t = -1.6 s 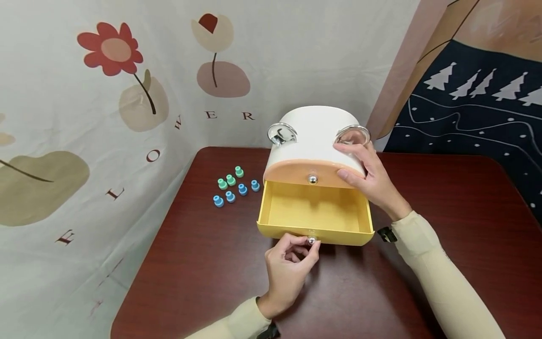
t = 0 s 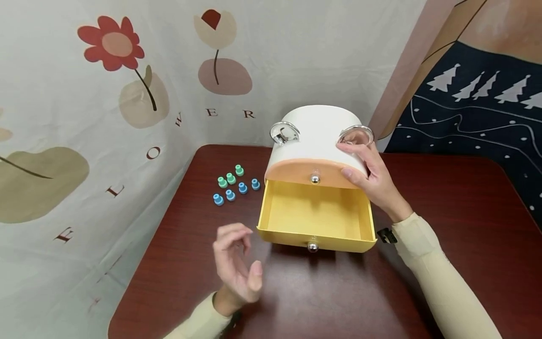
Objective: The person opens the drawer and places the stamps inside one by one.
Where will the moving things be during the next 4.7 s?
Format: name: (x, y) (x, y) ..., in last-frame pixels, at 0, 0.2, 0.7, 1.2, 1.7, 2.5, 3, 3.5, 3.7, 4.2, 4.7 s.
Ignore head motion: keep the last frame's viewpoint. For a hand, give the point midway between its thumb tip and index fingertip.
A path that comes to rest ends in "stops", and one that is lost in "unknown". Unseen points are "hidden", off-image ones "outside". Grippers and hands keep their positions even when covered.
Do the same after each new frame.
small blue stamp: (218, 200) (218, 200) (218, 200) (218, 200) (218, 200) (219, 199) (224, 205) (230, 204) (235, 199) (248, 194) (268, 196)
left hand: (244, 245) (226, 224) (217, 199) (211, 197) (209, 198) (211, 202) (213, 205) (218, 203) (221, 199) (232, 192) (255, 194)

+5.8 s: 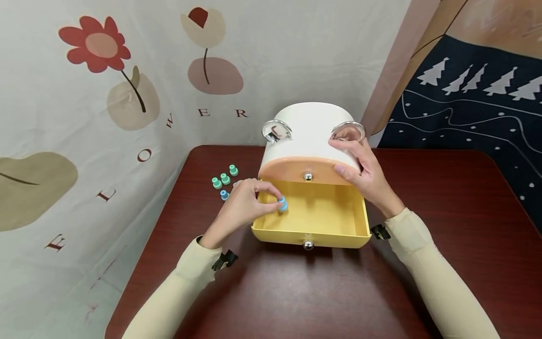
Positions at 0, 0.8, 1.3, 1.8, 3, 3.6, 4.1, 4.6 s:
left hand: (276, 204) (277, 207) (270, 200) (240, 188) (217, 197) stops

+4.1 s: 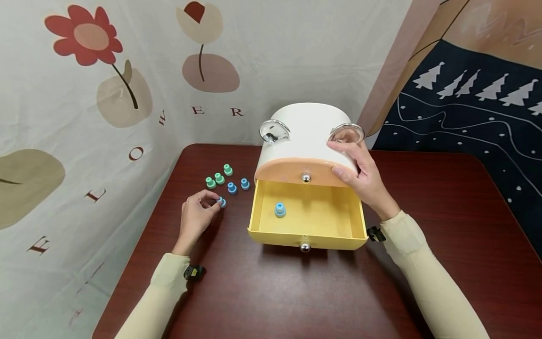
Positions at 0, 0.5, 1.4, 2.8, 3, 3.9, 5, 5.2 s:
small blue stamp: (222, 202) (223, 201) (230, 191) (297, 208) stops
left hand: (211, 202) (211, 199) (219, 190) (288, 207) (290, 211) (294, 212) (238, 179) (226, 178)

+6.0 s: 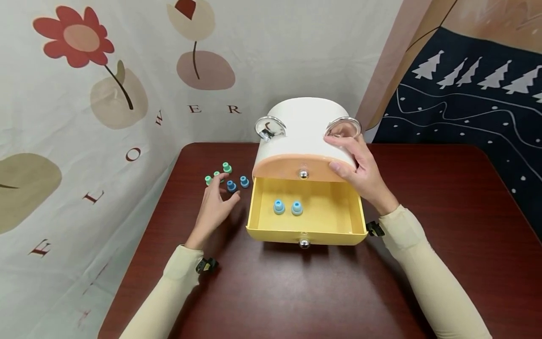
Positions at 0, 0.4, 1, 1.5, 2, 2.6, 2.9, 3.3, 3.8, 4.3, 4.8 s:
small blue stamp: (231, 186) (231, 186) (230, 193) (238, 202) (234, 200) (235, 197) (232, 191) (239, 189) (255, 194) (267, 211) (271, 216)
left hand: (225, 183) (226, 185) (227, 192) (228, 201) (223, 198) (225, 195) (222, 191) (227, 188) (244, 197) (259, 212) (264, 216)

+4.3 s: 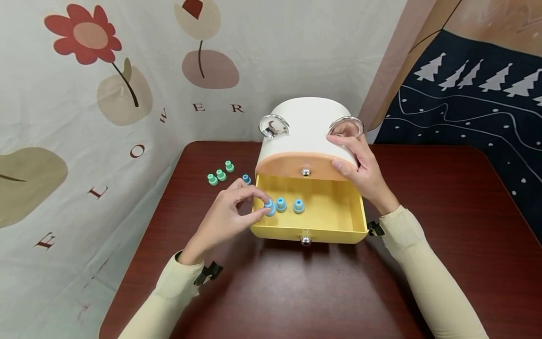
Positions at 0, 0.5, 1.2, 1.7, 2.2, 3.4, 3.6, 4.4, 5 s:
small blue stamp: (246, 179) (246, 179) (246, 179) (246, 179) (246, 179) (246, 179) (246, 179) (247, 184) (247, 192)
left hand: (262, 209) (266, 214) (267, 216) (266, 209) (231, 180) (236, 181) (237, 182) (238, 186) (237, 191)

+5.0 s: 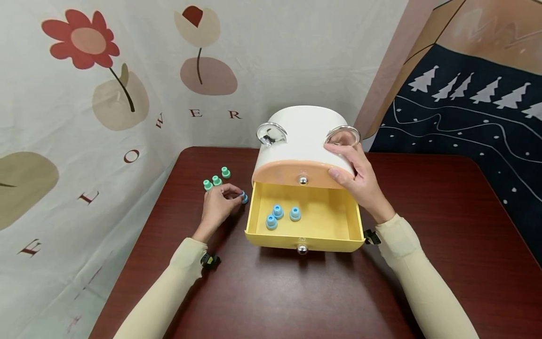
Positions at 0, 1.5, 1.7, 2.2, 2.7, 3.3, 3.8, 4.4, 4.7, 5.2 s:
small blue stamp: (244, 198) (247, 190) (258, 192) (283, 210) (288, 219) stops
left hand: (234, 197) (234, 187) (245, 190) (271, 207) (278, 219) (280, 223) (282, 221) (271, 220) (267, 235) (279, 250)

